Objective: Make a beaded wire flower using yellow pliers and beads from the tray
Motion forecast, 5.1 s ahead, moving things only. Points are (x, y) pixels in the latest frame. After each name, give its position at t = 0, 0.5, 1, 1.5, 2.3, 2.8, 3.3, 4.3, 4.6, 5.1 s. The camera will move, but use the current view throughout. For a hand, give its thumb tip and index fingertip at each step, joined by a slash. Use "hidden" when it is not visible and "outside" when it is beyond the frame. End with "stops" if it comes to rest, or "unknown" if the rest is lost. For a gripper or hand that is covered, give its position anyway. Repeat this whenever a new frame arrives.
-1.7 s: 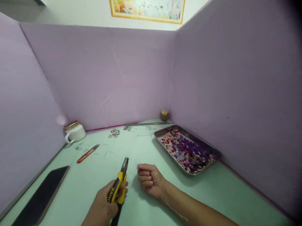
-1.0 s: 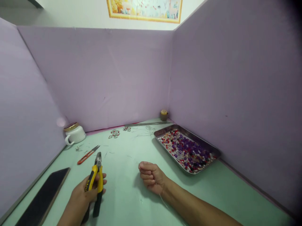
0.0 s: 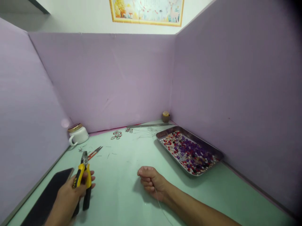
yellow and black pliers: (83, 176) (127, 188) (126, 185) (118, 180) (121, 183) (124, 184) (127, 188) (123, 186) (125, 186) (122, 185)
long thin metal wire: (148, 178) (149, 174) (146, 173) (144, 171) (145, 175) (145, 174) stops
left hand: (94, 185)/(94, 173) (130, 207)/(133, 194) (121, 210)/(129, 196) (115, 204)/(122, 186) (117, 206)/(124, 193) (119, 210)/(129, 190) (118, 216)/(131, 199) (118, 208)/(124, 197) (119, 215)/(127, 200) (119, 210)/(121, 197)
right hand: (139, 172)/(142, 174) (141, 170)/(143, 171) (141, 165)/(140, 172) (143, 166)/(141, 173) (144, 175)/(146, 178) (143, 171)/(143, 176) (142, 172)/(145, 177) (143, 172)/(146, 177) (142, 173)/(145, 179) (144, 173)/(147, 181)

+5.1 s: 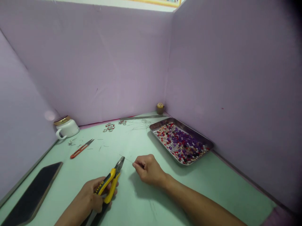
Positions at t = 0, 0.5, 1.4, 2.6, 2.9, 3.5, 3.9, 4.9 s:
yellow and black pliers: (111, 178) (112, 179) (112, 180) (106, 178) (102, 176) (97, 172) (114, 178) hidden
long thin metal wire: (135, 164) (135, 163) (132, 167) (132, 163) (132, 164) (133, 162) (135, 158) (131, 161)
right hand: (135, 165)/(138, 173) (137, 163)/(137, 170) (134, 167)/(137, 174) (132, 163)/(133, 169) (131, 165)/(134, 173) (132, 162)/(131, 169) (134, 157)/(132, 164) (131, 164)/(129, 172)

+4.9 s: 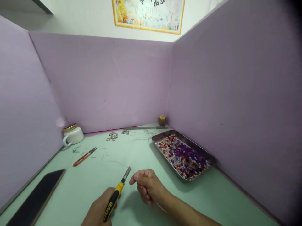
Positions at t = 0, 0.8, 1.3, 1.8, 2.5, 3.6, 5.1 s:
yellow and black pliers: hidden (102, 194) hidden hidden (121, 195) (116, 192) (111, 190)
long thin metal wire: (134, 171) (126, 177) (136, 191) (138, 165) (138, 173) (138, 174) (138, 177)
right hand: (134, 174)/(132, 183) (143, 172)/(141, 182) (136, 194)/(132, 190) (141, 173)/(140, 170) (139, 177)/(141, 178) (135, 176)/(137, 180) (136, 180)/(139, 183)

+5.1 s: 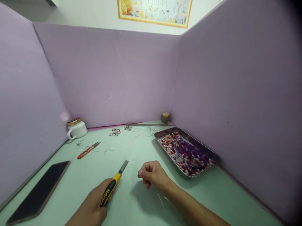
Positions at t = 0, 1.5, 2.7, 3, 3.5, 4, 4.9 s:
yellow and black pliers: (114, 183) (120, 186) (119, 188) (123, 191) (117, 183) (116, 183) (120, 186)
left hand: (100, 214)/(118, 186) (107, 219)/(120, 202) (107, 218)/(117, 207) (106, 223)/(119, 207) (104, 215)/(122, 189) (104, 213)/(121, 191) (109, 214)/(120, 200)

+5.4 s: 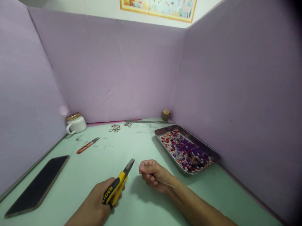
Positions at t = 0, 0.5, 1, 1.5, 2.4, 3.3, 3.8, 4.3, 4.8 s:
yellow and black pliers: (119, 181) (114, 177) (122, 183) (117, 180) (121, 183) (117, 180) (117, 178) (105, 171) (113, 172)
long thin metal wire: (145, 173) (143, 171) (142, 176) (143, 175) (142, 175) (140, 172) (139, 170) (134, 169) (136, 169)
left hand: (106, 213)/(123, 194) (102, 204)/(116, 184) (110, 214)/(117, 200) (106, 207)/(115, 196) (109, 214)/(123, 194) (111, 204)/(120, 187) (105, 208)/(119, 187) (102, 193)/(111, 174) (111, 194)/(116, 182)
right hand: (140, 169)/(142, 171) (141, 168)/(143, 172) (141, 173)/(139, 178) (141, 174)/(141, 178) (140, 172)/(140, 176) (138, 172)/(140, 173) (136, 170)/(139, 174) (141, 161)/(135, 169) (139, 167)/(137, 170)

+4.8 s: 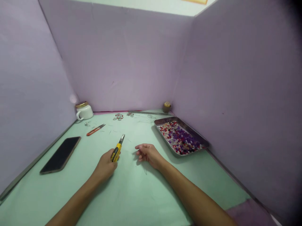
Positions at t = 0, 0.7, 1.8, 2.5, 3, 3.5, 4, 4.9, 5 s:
yellow and black pliers: (117, 149) (118, 151) (117, 153) (118, 154) (117, 153) (118, 152) (115, 148) (129, 161) (127, 160)
long thin metal wire: (136, 149) (139, 154) (139, 154) (139, 155) (139, 155) (139, 157) (140, 153) (141, 144) (143, 141)
left hand: (116, 164)/(120, 157) (116, 166)/(120, 159) (115, 168)/(120, 160) (116, 168)/(120, 160) (116, 168)/(120, 160) (115, 168)/(118, 160) (114, 163)/(116, 155) (127, 173)/(126, 167) (126, 175)/(128, 167)
right hand: (138, 147)/(136, 149) (139, 154)/(138, 155) (139, 154)/(139, 155) (140, 154)/(139, 156) (139, 155)/(139, 156) (140, 156)/(140, 158) (141, 153)/(140, 155) (141, 145)/(141, 145) (146, 135)/(145, 136)

